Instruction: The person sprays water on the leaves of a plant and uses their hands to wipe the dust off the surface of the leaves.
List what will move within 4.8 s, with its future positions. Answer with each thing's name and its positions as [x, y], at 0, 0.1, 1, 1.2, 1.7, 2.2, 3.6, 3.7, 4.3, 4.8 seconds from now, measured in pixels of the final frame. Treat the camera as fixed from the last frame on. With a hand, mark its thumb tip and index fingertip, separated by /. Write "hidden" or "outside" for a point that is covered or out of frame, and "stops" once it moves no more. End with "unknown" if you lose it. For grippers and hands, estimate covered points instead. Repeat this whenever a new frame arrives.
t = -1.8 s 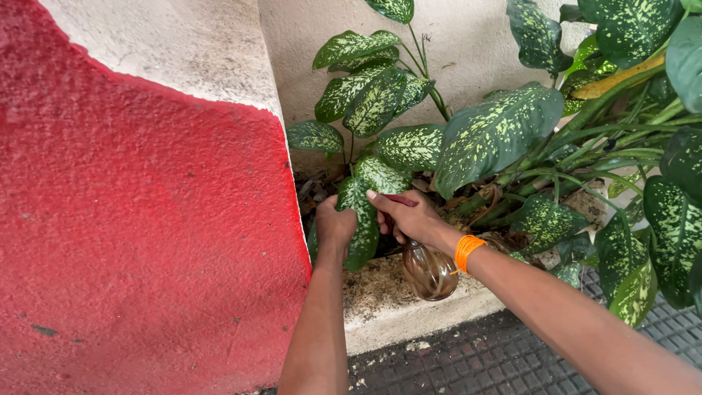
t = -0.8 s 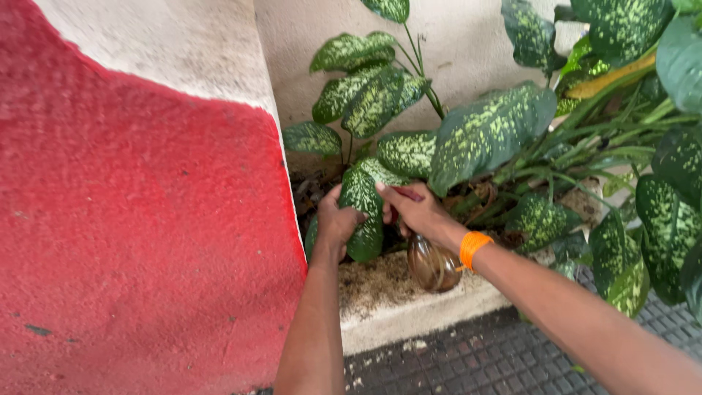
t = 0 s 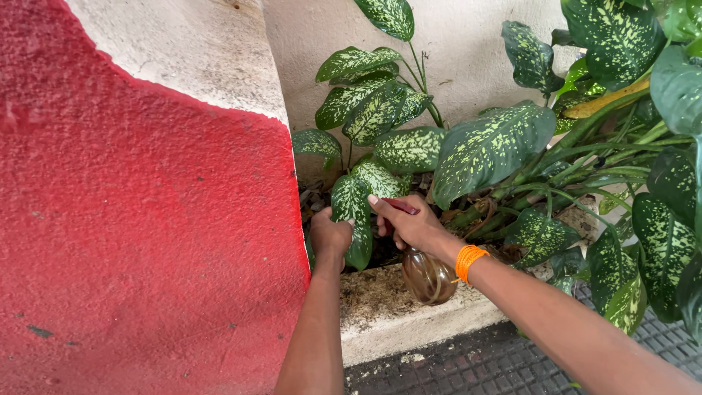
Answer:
brown translucent spray bottle: [427, 272] [431, 272] [440, 272] [439, 274] [437, 270] [437, 276] [451, 281] [451, 280] [449, 277] [444, 267]
left hand: [351, 220]/[346, 210] [348, 217]/[343, 208] [345, 224]/[339, 221] [348, 220]/[340, 218] [355, 214]/[342, 198] [338, 211]/[328, 209] [333, 207]/[342, 202] [332, 207]/[340, 204] [334, 208]/[341, 205] [327, 195]/[341, 183]
right hand: [371, 198]/[383, 228] [369, 204]/[385, 232] [375, 200]/[394, 230] [374, 201]/[392, 231] [371, 203]/[388, 229] [366, 215]/[386, 241] [378, 222]/[402, 248] [382, 214]/[397, 240] [386, 205]/[399, 231] [393, 192]/[394, 205]

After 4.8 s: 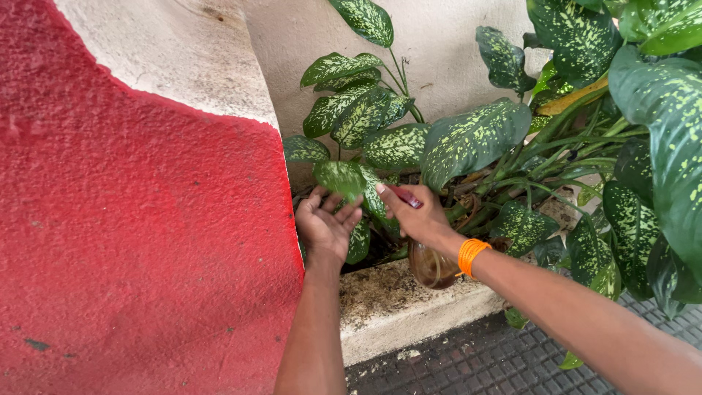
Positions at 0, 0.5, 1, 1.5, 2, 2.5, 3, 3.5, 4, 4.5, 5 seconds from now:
brown translucent spray bottle: [431, 260] [433, 255] [427, 253] [432, 256] [411, 253] [405, 250] [406, 253] [403, 252] [406, 254] [408, 254] [416, 259]
left hand: [317, 197]/[329, 184] [324, 179]/[338, 176] [360, 167]/[360, 180] [347, 204]/[351, 204] [344, 218]/[350, 220] [345, 219]/[353, 217] [353, 223]/[356, 225] [341, 207]/[343, 198] [341, 209]/[349, 199] [339, 199]/[341, 192] [345, 209]/[343, 189]
right hand: [380, 191]/[381, 203] [393, 183]/[394, 193] [398, 179]/[397, 202] [396, 187]/[397, 209] [370, 187]/[377, 212] [369, 182]/[376, 210] [366, 187]/[373, 213] [364, 186]/[372, 211] [360, 191]/[373, 218] [361, 195]/[371, 220] [364, 204]/[377, 229]

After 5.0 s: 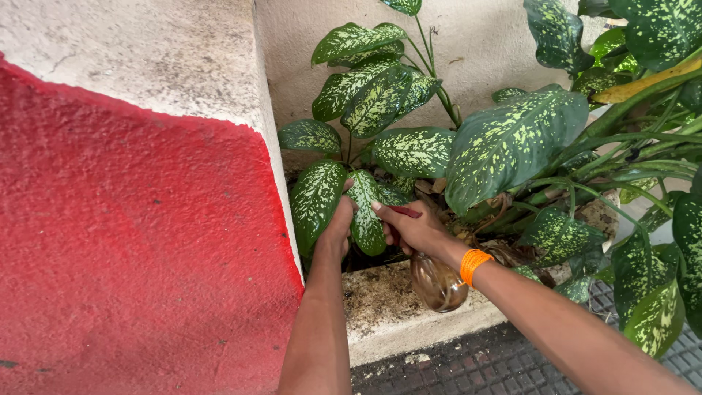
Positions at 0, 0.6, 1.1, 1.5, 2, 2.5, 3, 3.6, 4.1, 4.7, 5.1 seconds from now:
brown translucent spray bottle: [435, 278] [444, 281] [451, 285] [452, 288] [448, 288] [444, 289] [432, 286] [439, 275] [433, 268] stops
left hand: [354, 207]/[353, 182] [368, 208]/[367, 208] [367, 206]/[356, 210] [353, 194]/[347, 200] [348, 194]/[349, 201] [348, 190]/[351, 198] [362, 195]/[360, 197] [360, 212]/[362, 211] [361, 212]/[361, 214] [361, 200]/[366, 205] [344, 198]/[345, 203]
right hand: [376, 206]/[390, 237] [381, 213]/[395, 242] [382, 222]/[402, 248] [383, 226]/[402, 253] [379, 225]/[396, 252] [378, 223]/[396, 252] [376, 214]/[387, 243] [385, 197]/[396, 227] [385, 187]/[394, 216] stops

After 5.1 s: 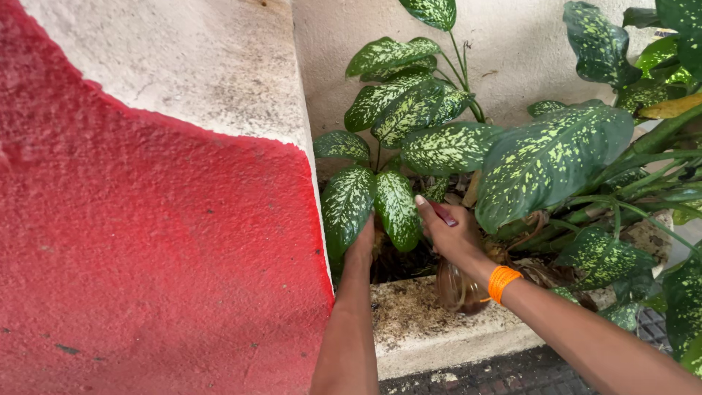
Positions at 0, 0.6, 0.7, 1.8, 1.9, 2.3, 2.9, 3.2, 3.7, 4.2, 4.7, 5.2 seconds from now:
brown translucent spray bottle: [461, 283] [467, 274] [469, 273] [437, 275] [437, 276] [445, 275] [451, 276] [460, 278] [461, 283] [467, 284] [466, 282] [457, 282]
left hand: [371, 209]/[372, 214] [369, 156]/[399, 170] [350, 154]/[381, 155] [383, 206]/[382, 208] [385, 207]/[386, 210] [377, 194]/[377, 202] [385, 202]/[372, 196] [384, 203]/[371, 193] [380, 204]/[375, 190] [385, 211]/[383, 190] [392, 220]/[380, 192] [395, 220]/[385, 197]
right hand: [418, 201]/[426, 230] [432, 184]/[433, 209] [433, 184]/[436, 212] [393, 190]/[393, 219] [392, 192]/[391, 221] [396, 194]/[400, 220] [401, 189]/[411, 222] [402, 193]/[413, 226] [402, 202]/[417, 234] [410, 202]/[420, 233] [410, 202]/[422, 232] [406, 201]/[414, 233]

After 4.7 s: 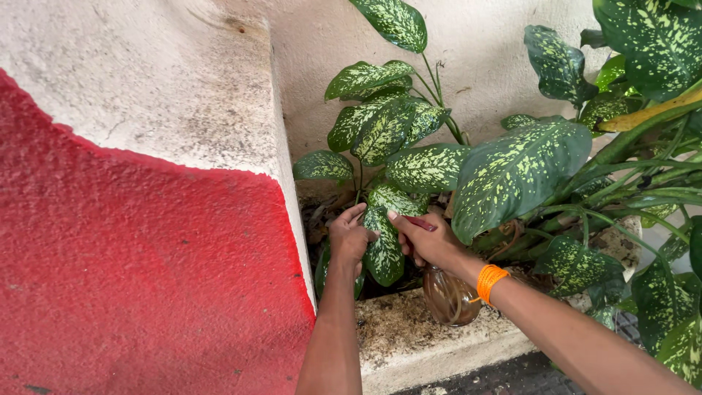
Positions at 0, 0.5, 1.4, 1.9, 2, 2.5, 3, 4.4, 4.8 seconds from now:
brown translucent spray bottle: [449, 292] [440, 292] [454, 301] [455, 276] [455, 289] [439, 344] [427, 348] [460, 355] [455, 346]
left hand: [376, 234]/[365, 206] [379, 233]/[369, 210] [381, 238]/[377, 213] [376, 240]/[366, 222] [378, 241]/[366, 221] [379, 245]/[376, 226] [370, 239]/[377, 225] [349, 208]/[352, 218] [384, 234]/[353, 221]
right hand: [392, 216]/[405, 244] [388, 215]/[397, 245] [402, 222]/[411, 249] [406, 184]/[413, 215] [404, 197]/[411, 232] [397, 237]/[403, 274] [390, 241]/[393, 277] [393, 261]/[408, 297] [402, 250]/[412, 284]

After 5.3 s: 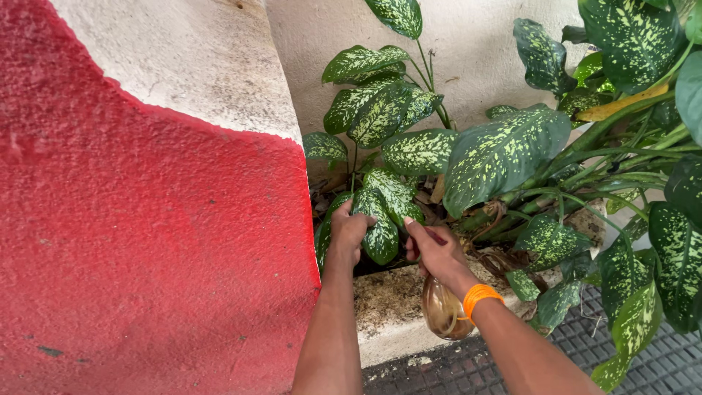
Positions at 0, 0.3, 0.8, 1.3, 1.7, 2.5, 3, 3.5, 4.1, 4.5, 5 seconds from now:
brown translucent spray bottle: [445, 304] [446, 303] [442, 304] [436, 306] [433, 305] [434, 300] [431, 296] [434, 294] [443, 293] [473, 252] [495, 224]
left hand: [374, 218]/[356, 198] [385, 216]/[353, 200] [368, 206]/[349, 192] [357, 197]/[354, 195] [356, 196]/[357, 196] [354, 196]/[360, 196] [357, 201]/[361, 201] [358, 198]/[361, 197] [346, 206]/[344, 208] [352, 213]/[342, 220] [358, 206]/[328, 202]
right hand: [407, 220]/[412, 249] [406, 218]/[410, 246] [411, 218]/[411, 249] [392, 223]/[400, 253] [378, 230]/[391, 260] [390, 221]/[399, 250] [396, 211]/[400, 242] [402, 211]/[405, 239] [415, 216]/[413, 245] [452, 180]/[442, 207] [459, 163]/[446, 178]

